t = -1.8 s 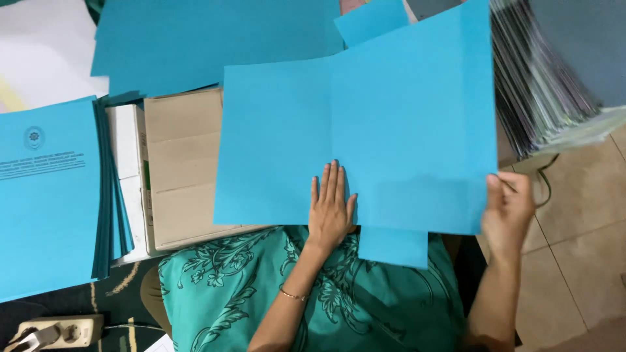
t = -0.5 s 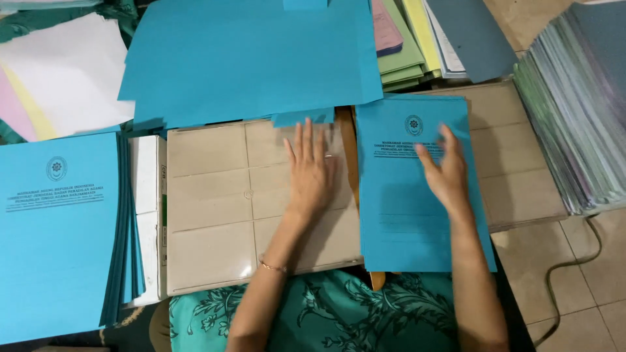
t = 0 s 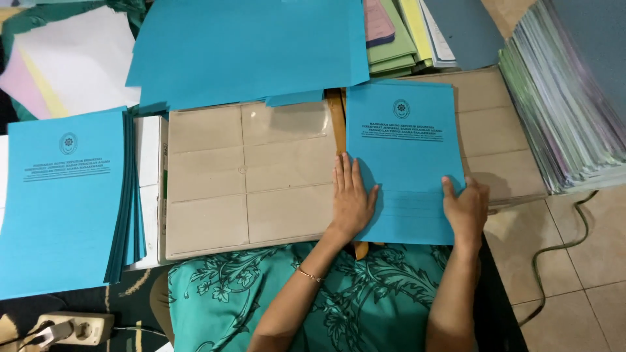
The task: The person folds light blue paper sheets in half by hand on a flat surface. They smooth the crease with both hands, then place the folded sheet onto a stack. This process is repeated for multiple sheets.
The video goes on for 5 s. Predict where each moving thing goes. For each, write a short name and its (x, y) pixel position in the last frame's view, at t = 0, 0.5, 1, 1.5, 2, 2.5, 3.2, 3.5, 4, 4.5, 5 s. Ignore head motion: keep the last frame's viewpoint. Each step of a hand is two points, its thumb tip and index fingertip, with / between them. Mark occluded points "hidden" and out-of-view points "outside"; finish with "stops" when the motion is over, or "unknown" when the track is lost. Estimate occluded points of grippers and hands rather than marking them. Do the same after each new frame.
light blue paper folder: (406, 163) (408, 161) (401, 153) (345, 163) (346, 163) (345, 166) (345, 167) (347, 169) (344, 168) (343, 171) (348, 171)
left hand: (380, 187)/(355, 161) (381, 184)/(356, 161) (364, 155)/(362, 132) (275, 153)/(285, 131) (239, 190)/(232, 166) (298, 185)/(276, 155) (368, 122)/(355, 100) (355, 102)/(327, 81) (352, 98)/(335, 70) (374, 99)/(360, 75) (364, 134)/(355, 113)
right hand: (445, 179)/(466, 180) (444, 175)/(472, 175) (492, 206)/(478, 130) (325, 205)/(318, 162) (341, 195)/(337, 169) (376, 188)/(386, 161) (376, 189)/(386, 161) (377, 190)/(388, 162) (377, 189)/(387, 162) (375, 191)/(386, 162) (368, 169)/(380, 142)

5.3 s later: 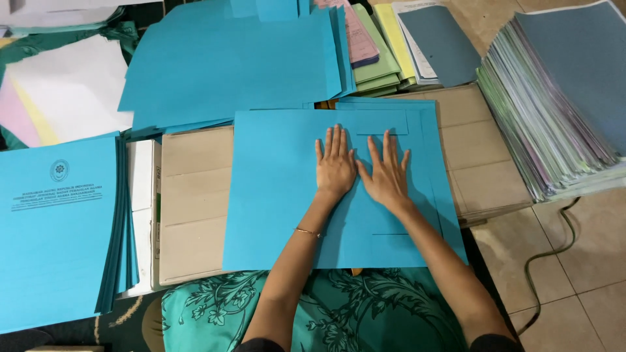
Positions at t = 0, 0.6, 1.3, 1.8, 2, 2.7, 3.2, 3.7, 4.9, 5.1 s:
left hand: (354, 151)/(344, 130) (353, 150)/(344, 130) (353, 150)/(344, 131) (353, 151)/(343, 130) (353, 151)/(343, 130) (353, 145)/(343, 125) (350, 143)/(341, 122) (351, 142)/(342, 121) (365, 236)/(353, 207) (367, 240)/(355, 210)
right hand: (359, 162)/(369, 138) (359, 150)/(373, 128) (357, 152)/(367, 131) (352, 127)/(363, 105) (352, 117)/(362, 98) (396, 129)/(417, 114) (410, 142)/(432, 127) (419, 199)/(435, 176) (423, 222)/(423, 191) (421, 238)/(423, 193)

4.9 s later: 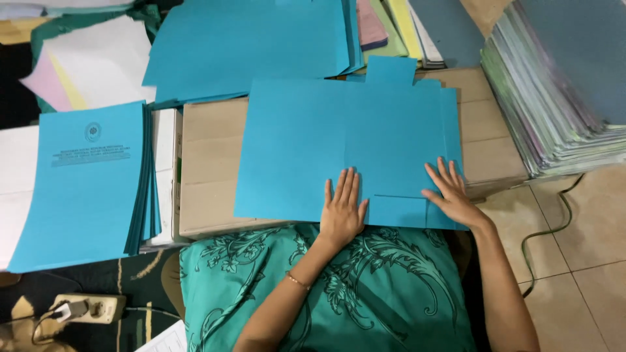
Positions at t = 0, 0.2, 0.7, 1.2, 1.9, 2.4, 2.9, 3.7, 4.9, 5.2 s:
left hand: (369, 201)/(359, 174) (370, 204)/(361, 177) (369, 204)/(361, 178) (365, 203)/(360, 179) (369, 203)/(362, 178) (368, 164)/(358, 141) (367, 105)/(355, 86) (370, 135)/(357, 115) (370, 175)/(358, 154) (370, 175)/(359, 153)
right hand: (424, 192)/(425, 164) (422, 208)/(425, 166) (387, 228)/(400, 182) (363, 209)/(361, 186) (409, 124)/(432, 109) (414, 107)/(436, 91) (414, 107)/(438, 91) (414, 104)/(437, 90) (404, 156)/(422, 142) (382, 166)/(398, 146)

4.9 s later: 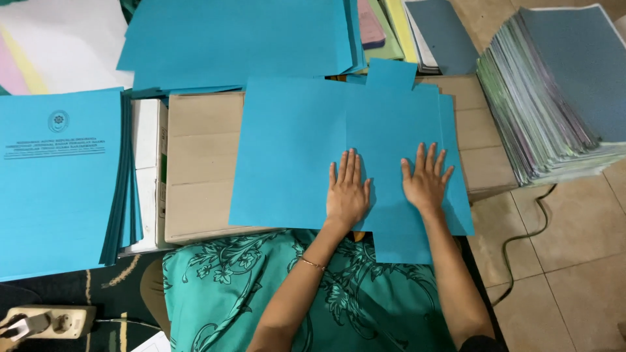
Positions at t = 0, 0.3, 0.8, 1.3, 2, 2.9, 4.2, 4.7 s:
light blue paper folder: (348, 156) (349, 156) (349, 158) (349, 159) (351, 157) (348, 157) (366, 147) (303, 79)
left hand: (371, 180)/(358, 157) (371, 180)/(359, 156) (364, 180)/(358, 157) (366, 180)/(351, 155) (374, 198)/(360, 171) (376, 196)/(360, 170) (370, 197)/(359, 170) (355, 142)/(335, 110)
right hand: (403, 161)/(421, 147) (381, 170)/(397, 150) (363, 162)/(374, 141) (344, 145)/(343, 122) (330, 111)/(339, 86) (416, 136)/(436, 121) (489, 199)/(499, 189) (409, 99)/(422, 94)

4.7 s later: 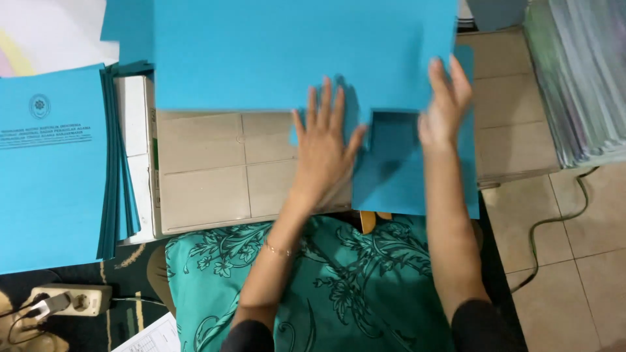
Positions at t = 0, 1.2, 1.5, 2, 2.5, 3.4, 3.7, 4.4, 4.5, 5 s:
light blue paper folder: (305, 44) (220, 13) stops
light blue paper folder: (403, 156) (418, 127) (414, 134) (409, 147) (415, 132) (400, 170) (356, 155) (345, 145) (344, 144) (340, 147)
left hand: (365, 126)/(341, 86) (390, 138)/(361, 109) (387, 150)/(359, 121) (386, 159)/(356, 131) (383, 166)/(356, 135) (326, 137)/(321, 73) (239, 161)/(215, 110) (364, 152)/(346, 117) (368, 130)/(350, 99) (366, 109)/(350, 82)
right hand: (436, 66)/(452, 57) (449, 154)/(474, 148) (453, 164)/(480, 158) (448, 160)/(463, 167) (478, 155)/(489, 140) (379, 232)/(360, 147) (286, 221)/(282, 175) (377, 150)/(391, 121) (378, 150)/(392, 120) (372, 149)/(389, 120)

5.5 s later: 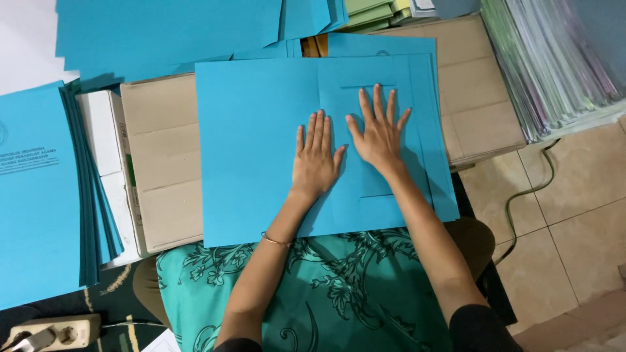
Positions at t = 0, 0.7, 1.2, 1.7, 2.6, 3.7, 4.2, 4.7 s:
right hand: (348, 118)/(361, 91) (334, 65)/(344, 40) (374, 63)/(398, 43) (405, 104)/(428, 78) (409, 212)/(418, 159) (393, 196)/(405, 159) (396, 128)/(421, 96) (387, 93)/(417, 62)

